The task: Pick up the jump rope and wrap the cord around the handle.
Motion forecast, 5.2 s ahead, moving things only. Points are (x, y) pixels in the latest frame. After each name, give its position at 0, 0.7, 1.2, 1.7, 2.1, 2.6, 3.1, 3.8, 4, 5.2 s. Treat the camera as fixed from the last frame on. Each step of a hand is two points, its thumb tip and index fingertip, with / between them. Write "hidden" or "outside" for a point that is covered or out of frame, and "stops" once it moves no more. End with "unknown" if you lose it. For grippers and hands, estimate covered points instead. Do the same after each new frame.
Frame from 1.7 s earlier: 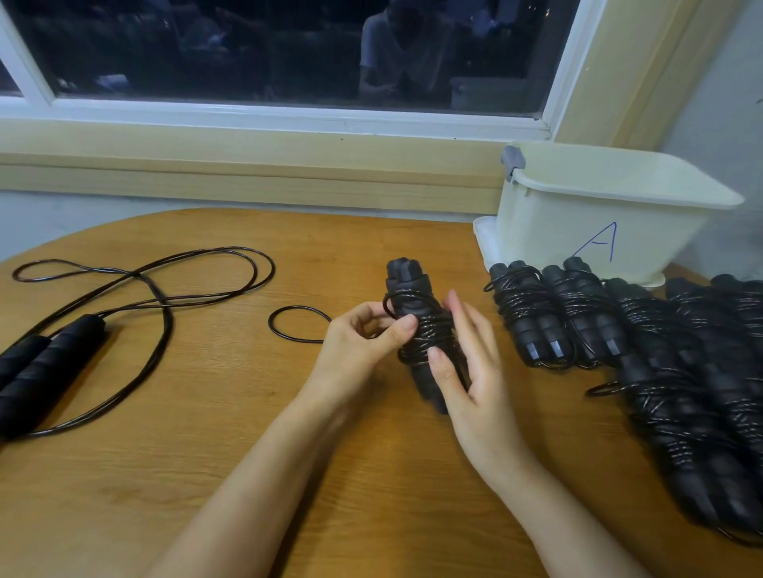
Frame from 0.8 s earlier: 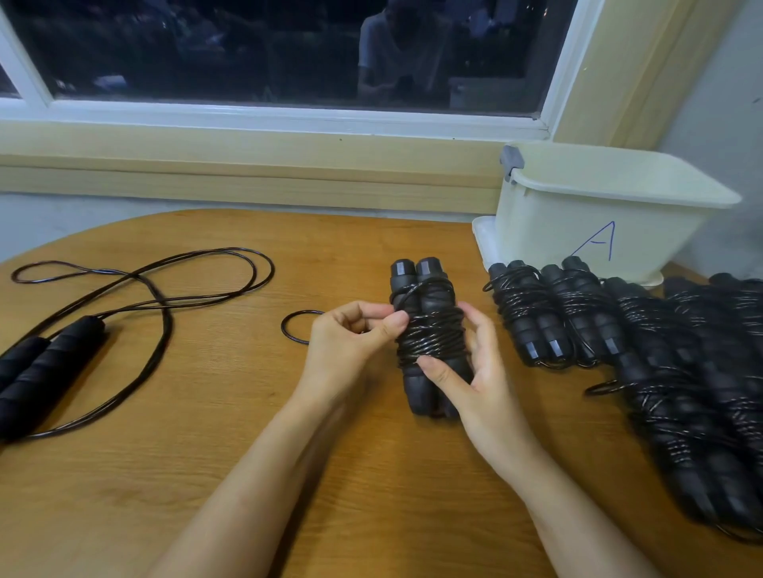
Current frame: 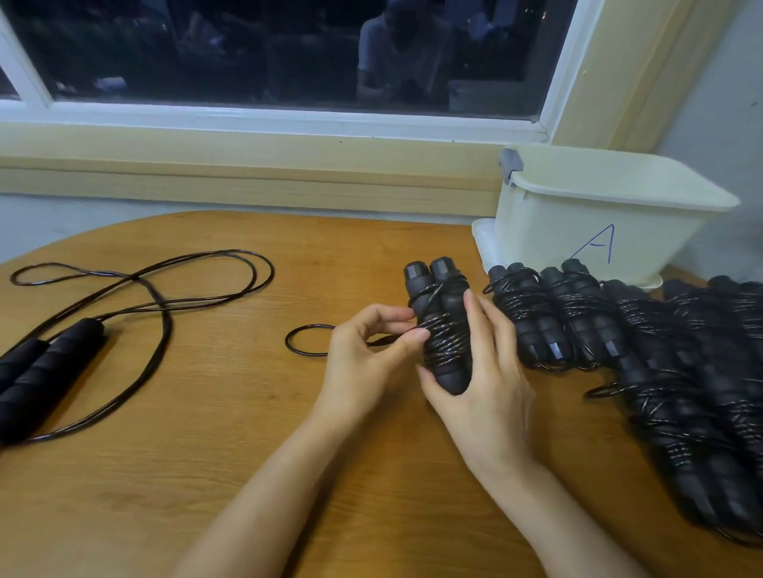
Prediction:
black jump rope: (442, 327) (432, 332) (434, 338) (420, 343) (426, 338) (426, 337) (429, 339) (446, 326) (445, 338) (439, 336)
left hand: (426, 331)/(416, 315) (436, 343)/(413, 294) (430, 337)/(401, 275) (424, 333)/(394, 270) (412, 334)/(391, 274) (400, 319)/(385, 272) (427, 329)/(393, 291) (428, 338)/(407, 286) stops
right hand: (415, 367)/(467, 291) (406, 373)/(446, 289) (406, 372)/(451, 286) (403, 364)/(433, 291) (422, 360)/(441, 291) (448, 339)/(445, 286) (393, 373)/(447, 287) (421, 351)/(426, 305) (418, 351)/(442, 295) (422, 356)/(442, 299)

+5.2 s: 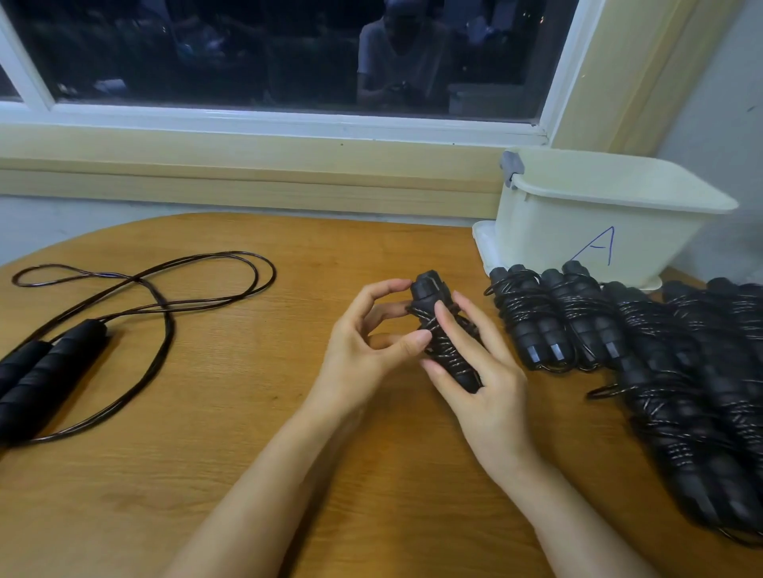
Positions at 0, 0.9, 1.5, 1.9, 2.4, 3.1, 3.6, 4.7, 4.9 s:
black jump rope: (442, 337) (433, 343) (437, 350) (432, 351) (437, 345) (424, 353) (432, 355) (427, 354) (425, 360)
left hand: (431, 338)/(412, 286) (422, 332)/(401, 273) (425, 325)/(400, 279) (423, 327)/(394, 288) (428, 335)/(406, 327) (386, 305)/(383, 314) (382, 319)/(391, 303) (376, 322)/(395, 302) (376, 313)/(396, 315)
right hand: (426, 357)/(445, 300) (425, 355)/(440, 295) (452, 344)/(447, 293) (454, 339)/(450, 292) (410, 376)/(441, 305) (406, 387)/(416, 318) (411, 395)/(421, 318) (412, 398)/(423, 297) (413, 402)/(415, 304)

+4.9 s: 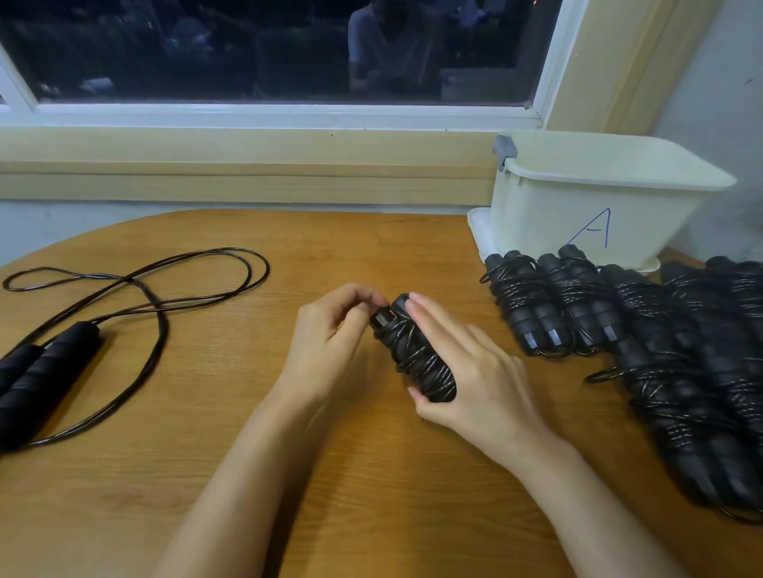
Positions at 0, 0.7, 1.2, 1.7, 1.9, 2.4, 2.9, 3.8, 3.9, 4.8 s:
black jump rope: (415, 349) (401, 352) (481, 336) (593, 400) (610, 420) stops
black jump rope: (39, 379) (39, 379) (39, 379) (39, 379) (39, 379) (39, 379) (7, 381) (363, 377) (354, 384) (300, 364)
left hand: (368, 304)/(389, 306) (370, 286)/(407, 298) (379, 303)/(383, 285) (448, 363)/(442, 345) (454, 373)/(450, 355) (290, 352)/(293, 320) (57, 379)/(25, 343) (363, 404)/(353, 334) (355, 409)/(342, 337) (288, 394)/(303, 338)
right hand: (409, 393)/(408, 294) (385, 396)/(402, 296) (455, 356)/(484, 271) (546, 425)/(578, 349) (541, 411)/(581, 347) (372, 363)/(375, 311) (191, 385)/(179, 345) (431, 391)/(435, 365) (423, 397)/(424, 372) (399, 338)/(386, 327)

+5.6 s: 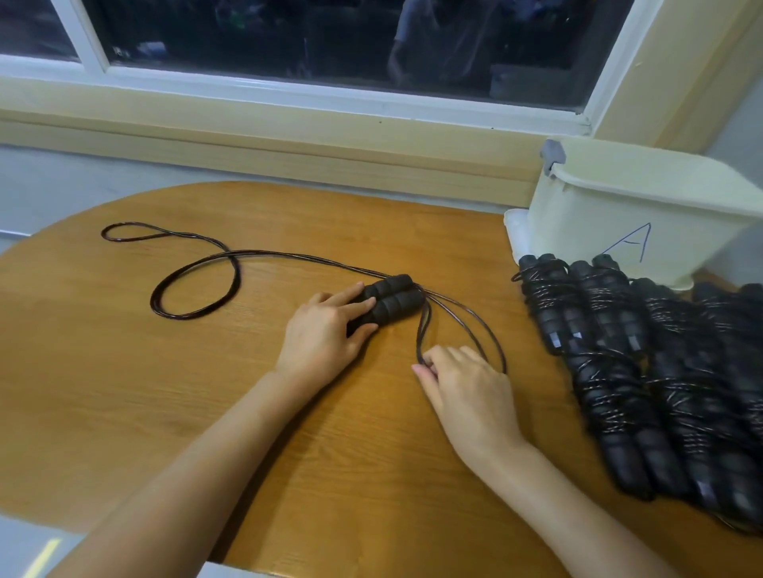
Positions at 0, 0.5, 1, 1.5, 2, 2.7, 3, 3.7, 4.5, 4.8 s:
black jump rope: (379, 304) (376, 307) (375, 308) (373, 309) (399, 353) (361, 294) (387, 289) (382, 300) (368, 345) (380, 359)
left hand: (374, 324)/(375, 293) (388, 343)/(373, 292) (365, 334)/(380, 292) (361, 332)/(372, 297) (356, 372)/(388, 330) (330, 341)/(314, 273) (367, 325)/(346, 264) (383, 324)/(365, 276) (350, 384)/(350, 292) (381, 391)/(365, 294)
right hand: (412, 368)/(426, 370) (352, 396)/(364, 389) (418, 374)/(421, 370) (440, 361)/(433, 350) (428, 300)/(433, 311) (373, 346)/(372, 376) (380, 345)/(373, 338) (366, 364)/(363, 375) (433, 282)/(448, 292) (399, 246)/(417, 251)

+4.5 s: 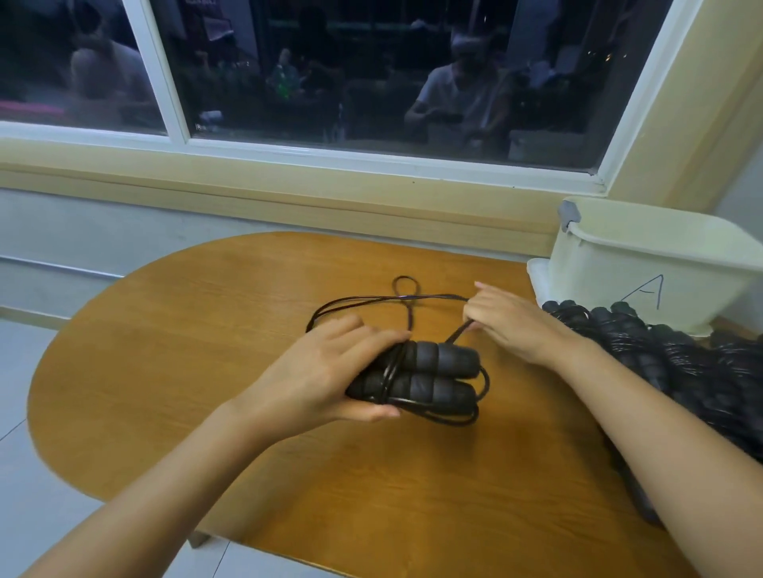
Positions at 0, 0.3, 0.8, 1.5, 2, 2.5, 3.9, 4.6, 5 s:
black jump rope: (411, 375) (421, 388) (388, 306) (406, 323) (348, 271) (439, 386) (432, 348) (487, 297) (493, 310)
left hand: (405, 402)/(404, 328) (425, 415)/(411, 331) (411, 337)/(363, 293) (413, 347)/(391, 298) (358, 296)/(335, 253) (438, 417)/(427, 340) (444, 338)/(425, 371) (488, 346)/(463, 297) (472, 330)/(465, 302)
right hand: (467, 322)/(479, 331) (438, 292)/(453, 296) (434, 367)/(434, 367) (434, 390)/(431, 376) (483, 369)/(486, 386) (458, 269)/(474, 297) (439, 359)/(490, 294) (490, 307)/(494, 293) (501, 319)/(496, 310)

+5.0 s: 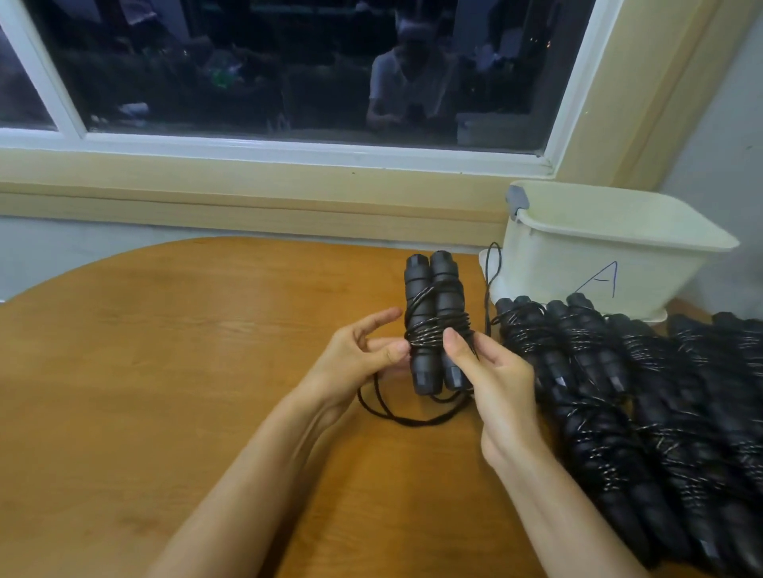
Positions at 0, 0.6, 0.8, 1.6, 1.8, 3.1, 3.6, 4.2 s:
black jump rope: (436, 322) (417, 332) (425, 336) (436, 334) (422, 339) (434, 335) (470, 348) (419, 379)
left hand: (412, 349)/(406, 312) (407, 353)/(400, 336) (409, 359)/(413, 338) (403, 353)/(412, 330) (393, 342)/(406, 325) (445, 387)/(413, 339) (395, 357)/(393, 343) (352, 381)/(335, 318)
right hand: (444, 334)/(440, 321) (427, 356)/(441, 315) (390, 381)/(445, 313) (429, 360)/(456, 306) (421, 368)/(442, 310) (431, 368)/(448, 301) (465, 379)/(491, 312) (423, 419)/(445, 347)

